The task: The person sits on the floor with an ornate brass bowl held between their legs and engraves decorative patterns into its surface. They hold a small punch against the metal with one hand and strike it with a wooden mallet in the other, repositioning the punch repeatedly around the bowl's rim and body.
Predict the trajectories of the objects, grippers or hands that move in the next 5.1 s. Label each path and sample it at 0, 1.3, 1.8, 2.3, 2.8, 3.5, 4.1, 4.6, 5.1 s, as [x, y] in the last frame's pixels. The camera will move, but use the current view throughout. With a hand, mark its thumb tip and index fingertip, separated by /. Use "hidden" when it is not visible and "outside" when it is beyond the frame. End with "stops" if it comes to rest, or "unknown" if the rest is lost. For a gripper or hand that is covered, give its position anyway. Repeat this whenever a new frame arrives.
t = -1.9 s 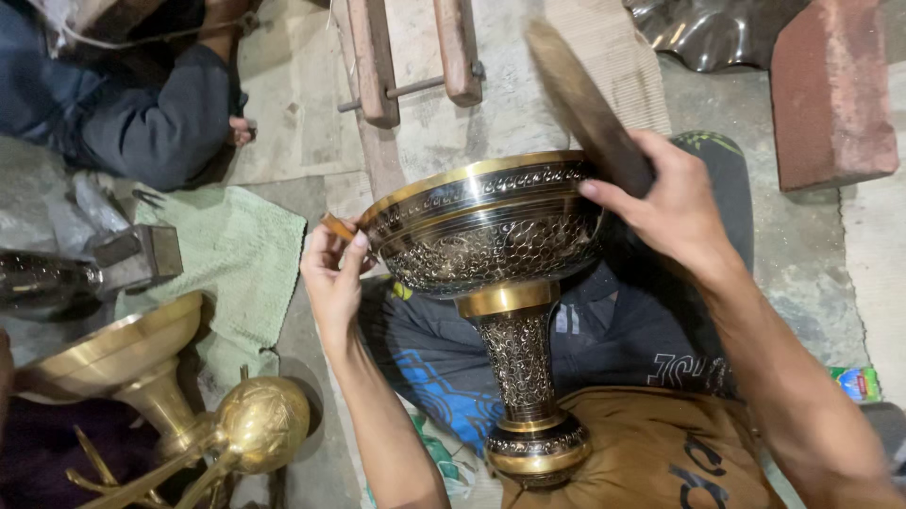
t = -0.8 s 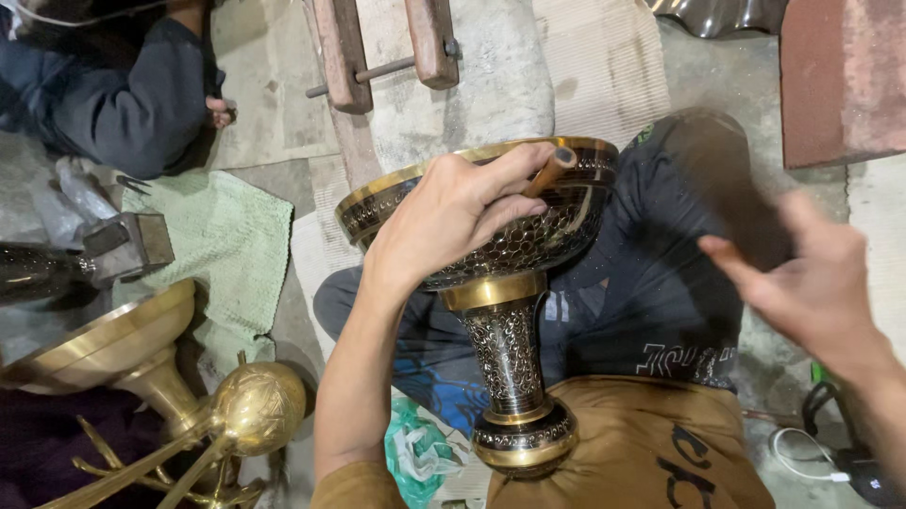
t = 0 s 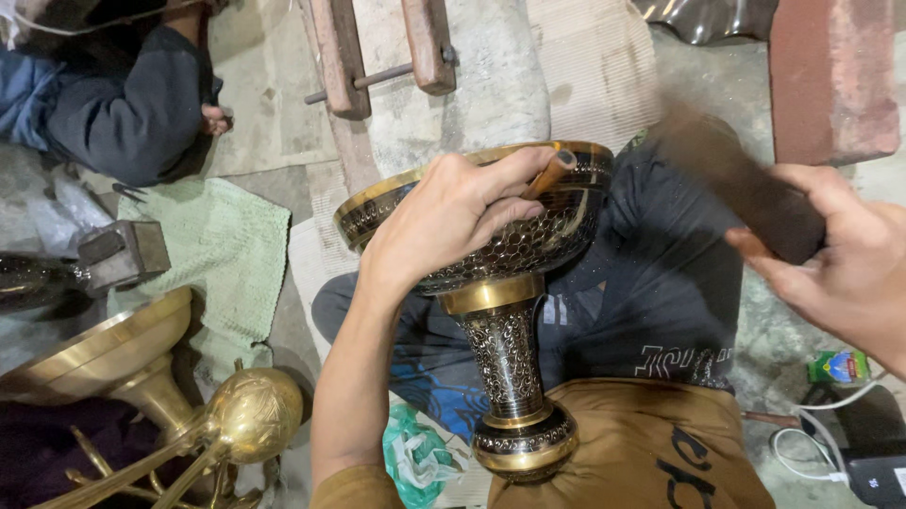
wooden mallet stick: [743, 184] [837, 235] [668, 211] [719, 146] [696, 176] [747, 166] [723, 175] [706, 183] [716, 160]
small orange punch: [551, 173] [574, 172] [505, 181] [514, 180] [513, 186] [520, 175] [536, 169] [518, 175] [492, 203]
left hand: [541, 210]/[554, 151] [553, 204]/[580, 156] [515, 211]/[508, 160] [521, 211]/[511, 158] [521, 212]/[509, 161] [520, 209]/[514, 152] [528, 200]/[533, 144] [517, 206]/[518, 154] [496, 223]/[490, 190]
right hand: [735, 236]/[767, 171] [729, 243]/[767, 207] [702, 282]/[710, 208] [783, 225]/[767, 136] [794, 221]/[769, 136] [800, 231]/[776, 150] [761, 241]/[768, 169] [786, 234]/[753, 165] [757, 235]/[730, 155]

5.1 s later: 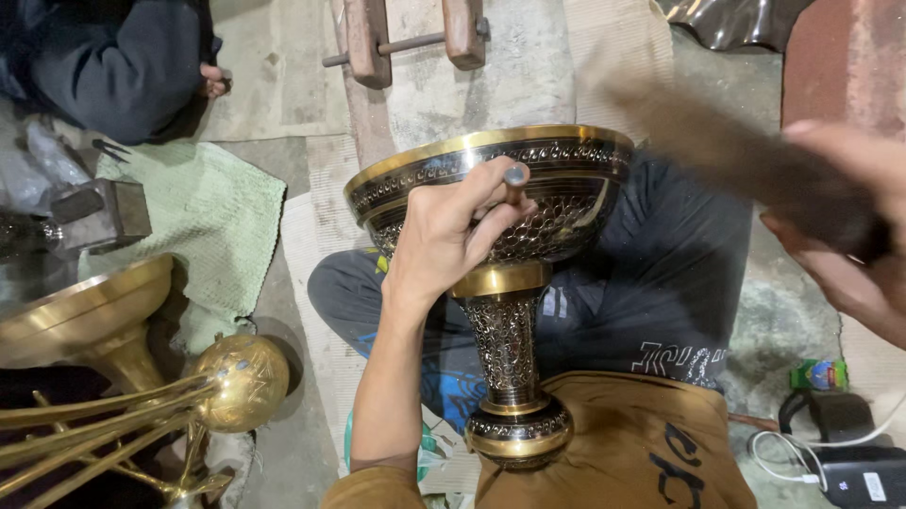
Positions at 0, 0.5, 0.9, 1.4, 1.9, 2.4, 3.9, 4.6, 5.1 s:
wooden mallet stick: [743, 158] [671, 183] [668, 191] [716, 152] [677, 181] [690, 169] [602, 202] [630, 210] [614, 214]
small orange punch: [515, 184] [514, 196] [517, 191] [521, 185] [518, 193] [520, 163] hidden hidden hidden
left hand: [517, 206]/[516, 169] [518, 206]/[512, 163] [516, 207]/[514, 163] [520, 211]/[519, 172] [523, 208]/[522, 163] [525, 194]/[526, 148] [493, 230]/[473, 231] [495, 233]/[484, 219] [493, 236]/[491, 225]
right hand: [774, 237]/[761, 153] [807, 220]/[761, 143] [802, 227]/[760, 148] [792, 217]/[781, 135] [805, 211]/[769, 137] [796, 210]/[753, 139] [764, 188]/[689, 149] [779, 206]/[697, 158] [778, 216]/[703, 158]

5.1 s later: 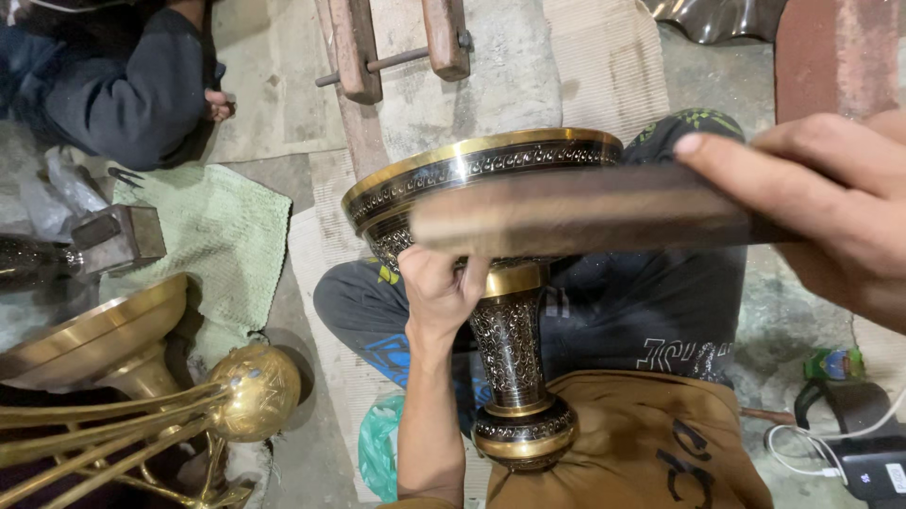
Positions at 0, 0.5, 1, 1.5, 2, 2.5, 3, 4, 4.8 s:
wooden mallet stick: [602, 212] [624, 208] [615, 197] [617, 175] [634, 187] [575, 207] [555, 273] [542, 289] [601, 261]
small orange punch: hidden hidden hidden [451, 220] [449, 235] [460, 269] [466, 262] [469, 261] [457, 257]
left hand: [487, 240]/[483, 230] [484, 240]/[480, 234] [491, 234]/[484, 223] [484, 220]/[463, 199] [484, 226]/[460, 218] [484, 249]/[457, 253] [487, 266]/[474, 256] [506, 263]/[503, 264] [493, 245]/[482, 250]
right hand: [765, 205]/[683, 153] [768, 193]/[685, 149] [769, 194]/[690, 150] [753, 201]/[700, 127] [773, 178]/[700, 132] [732, 215]/[642, 166] [680, 265]/[585, 223] [713, 265]/[614, 226] [739, 237]/[621, 220]

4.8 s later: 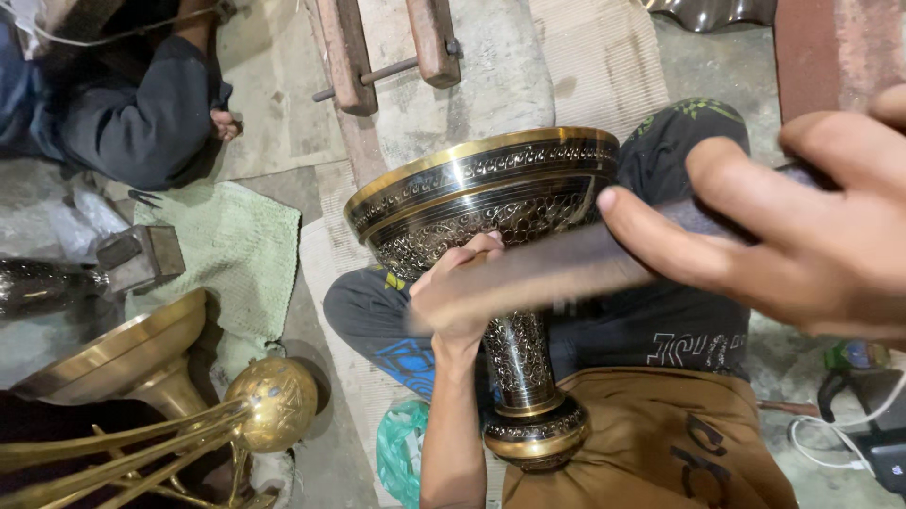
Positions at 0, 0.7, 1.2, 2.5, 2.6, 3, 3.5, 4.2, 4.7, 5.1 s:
wooden mallet stick: [595, 259] [611, 175] [513, 282] [658, 243] [753, 254] [707, 270] [671, 261] [647, 273] [667, 264] [651, 269]
small orange punch: [458, 261] [447, 258] hidden [549, 233] [557, 242] [573, 249] [562, 234] [544, 245] [561, 236] [549, 237]
left hand: [493, 247]/[483, 253] [479, 243]/[458, 244] [484, 272]/[482, 256] [540, 256]/[559, 220] [543, 261]/[565, 232] [549, 256]/[577, 243] [545, 257]/[569, 225] [542, 259]/[558, 231] [542, 254]/[555, 227] [544, 252]/[561, 220]
right hand: [733, 228]/[610, 217] [744, 164]/[653, 136] [683, 232]/[581, 201] [677, 293]/[700, 260] [688, 288]/[721, 274] [682, 298]/[726, 260] [672, 306]/[700, 262] [724, 311]/[708, 252] [715, 312]/[715, 255] [718, 315]/[700, 252]

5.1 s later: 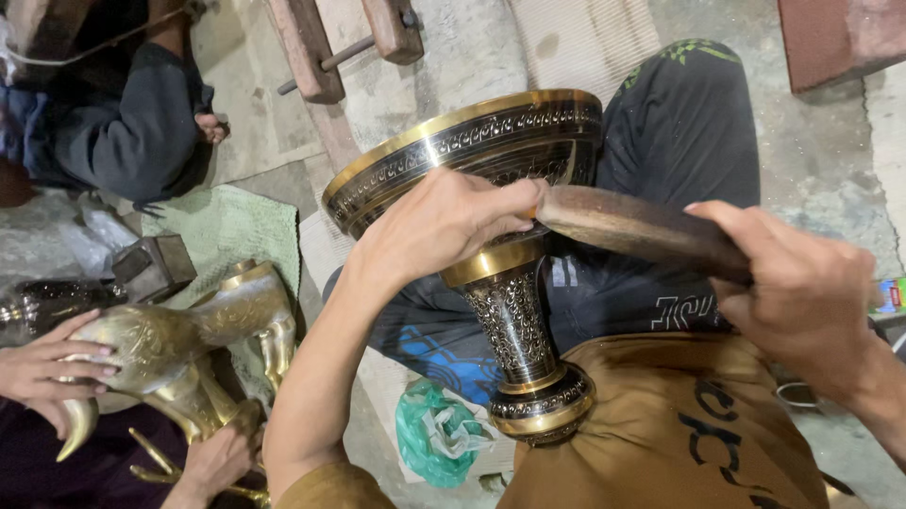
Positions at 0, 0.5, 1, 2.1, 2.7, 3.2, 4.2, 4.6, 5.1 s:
wooden mallet stick: [644, 233] [688, 223] [658, 235] [637, 221] [678, 231] [657, 234] [676, 216] [648, 191] [661, 209]
small orange punch: [529, 212] [549, 207] [551, 212] [546, 208] [549, 212] [540, 212] [551, 202] stops
left hand: [526, 228]/[540, 192] [530, 228]/[537, 203] [536, 231]/[550, 204] [540, 233]/[543, 205] [535, 230]/[543, 201] [537, 230]/[546, 195] [547, 220]/[550, 190] stops
right hand: [718, 275]/[694, 211] [697, 266]/[717, 207] [714, 292]/[707, 227] [698, 277]/[688, 213] [724, 267]/[727, 197] [737, 279]/[712, 206] [738, 275]/[719, 208] [709, 254]/[703, 170] [747, 261]/[716, 184]

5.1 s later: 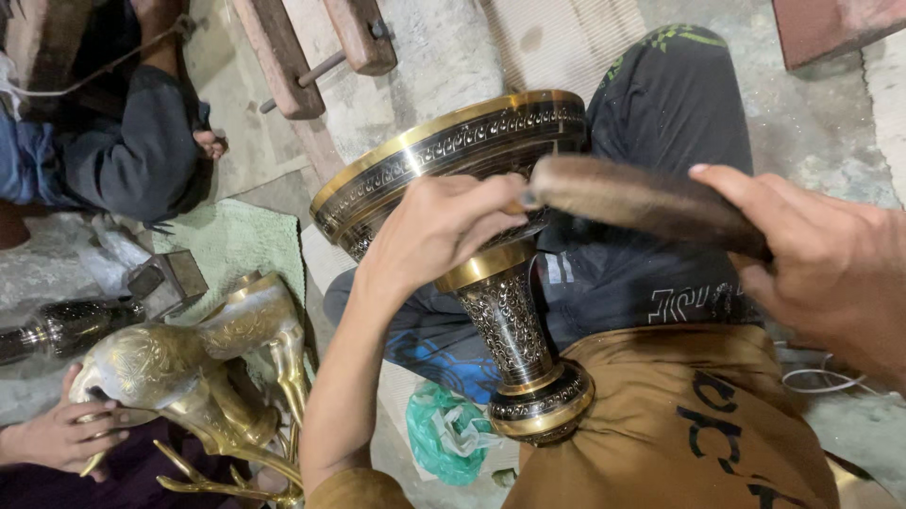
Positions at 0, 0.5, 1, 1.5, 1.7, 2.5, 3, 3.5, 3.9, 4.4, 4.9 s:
wooden mallet stick: [648, 202] [693, 138] [621, 196] [647, 172] [646, 171] [643, 191] [614, 166] [629, 153] [603, 172] [617, 142] [619, 151]
small orange punch: [524, 202] [510, 198] [512, 197] [514, 195] [514, 193] [507, 206] [484, 191] [480, 190] [480, 190] [480, 189] hidden
left hand: [525, 219]/[517, 197] [518, 217]/[499, 200] [509, 218]/[493, 204] [512, 218]/[510, 189] [513, 214]/[505, 192] [518, 218]/[510, 194] [508, 207]/[489, 192] [506, 199]/[486, 187] [502, 204]/[486, 177] [496, 206]/[496, 189] [505, 200]/[492, 181]
right hand: [740, 252]/[702, 174] [716, 207]/[725, 110] [737, 212]/[707, 141] [733, 218]/[706, 124] [738, 215]/[707, 129] [761, 232]/[707, 156] [736, 214]/[671, 135] [719, 194]/[694, 112] [760, 188]/[693, 107] [752, 166]/[688, 89] [767, 168]/[684, 86]

